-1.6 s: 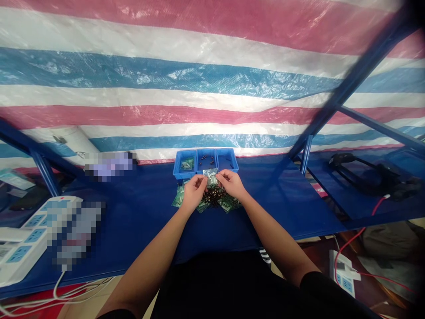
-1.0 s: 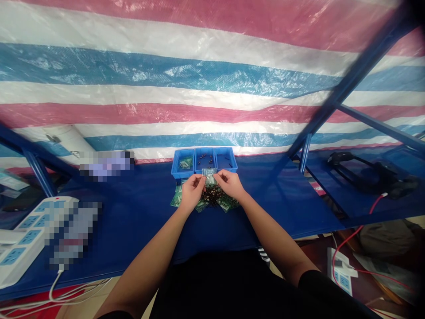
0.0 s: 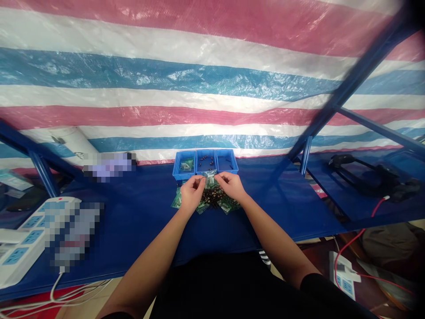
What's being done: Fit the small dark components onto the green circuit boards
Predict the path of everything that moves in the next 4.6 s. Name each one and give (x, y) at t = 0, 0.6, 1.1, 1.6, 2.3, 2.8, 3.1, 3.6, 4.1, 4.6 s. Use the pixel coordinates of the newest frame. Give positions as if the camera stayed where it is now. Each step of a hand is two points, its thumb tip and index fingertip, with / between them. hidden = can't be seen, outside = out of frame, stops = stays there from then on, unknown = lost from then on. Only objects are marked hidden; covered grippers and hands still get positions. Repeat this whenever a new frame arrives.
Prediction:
right hand: (217, 177)/(216, 181) (219, 176)/(216, 176) (216, 178)/(219, 174) (217, 177)/(218, 168) (217, 177)/(217, 178) stops

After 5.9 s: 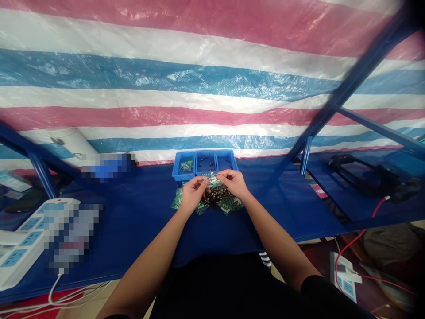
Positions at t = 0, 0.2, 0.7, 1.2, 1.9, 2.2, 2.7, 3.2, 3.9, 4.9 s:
green circuit board in clear bag: (212, 180) (213, 180) (212, 179) (213, 180) (210, 178) (207, 173) (187, 166) stops
left hand: (209, 182)/(208, 180) (208, 181)/(208, 180) (208, 181)/(208, 180) (208, 181)/(208, 180) (207, 182)/(205, 179) (208, 182)/(207, 176) (185, 172)/(184, 166) (198, 179)/(200, 177) (210, 187)/(211, 181) (212, 188)/(213, 186)
right hand: (218, 177)/(218, 177) (218, 177)/(218, 177) (218, 176)/(218, 177) (218, 176)/(218, 177) (216, 180)/(215, 179) (218, 177)/(215, 174) (219, 175)/(217, 175) (217, 184)/(214, 182) (216, 181)/(214, 181) (212, 186)/(213, 184)

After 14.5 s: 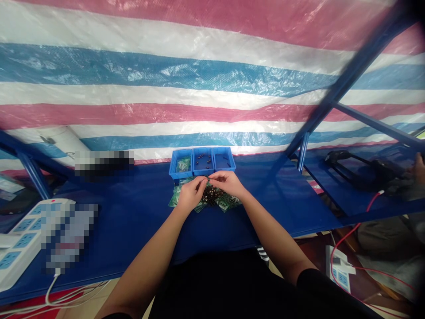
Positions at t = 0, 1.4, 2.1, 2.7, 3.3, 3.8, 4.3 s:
right hand: (212, 182)/(210, 178) (207, 194)/(204, 191) (210, 180)/(209, 179) stops

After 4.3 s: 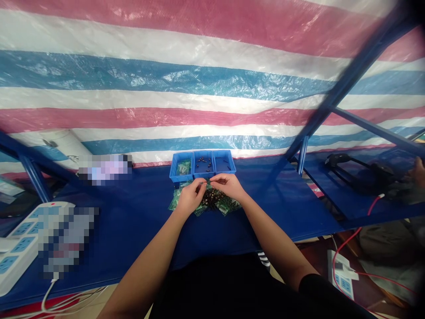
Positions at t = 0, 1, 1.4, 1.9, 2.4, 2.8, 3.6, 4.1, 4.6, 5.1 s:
right hand: (212, 184)/(210, 181) (212, 184)/(210, 181) (212, 184)/(210, 181) (212, 183)/(211, 181) (212, 184)/(211, 181) (212, 184)/(210, 181) (212, 184)/(210, 181) (212, 184)/(210, 181) (212, 184)/(210, 182) (223, 172)/(224, 162)

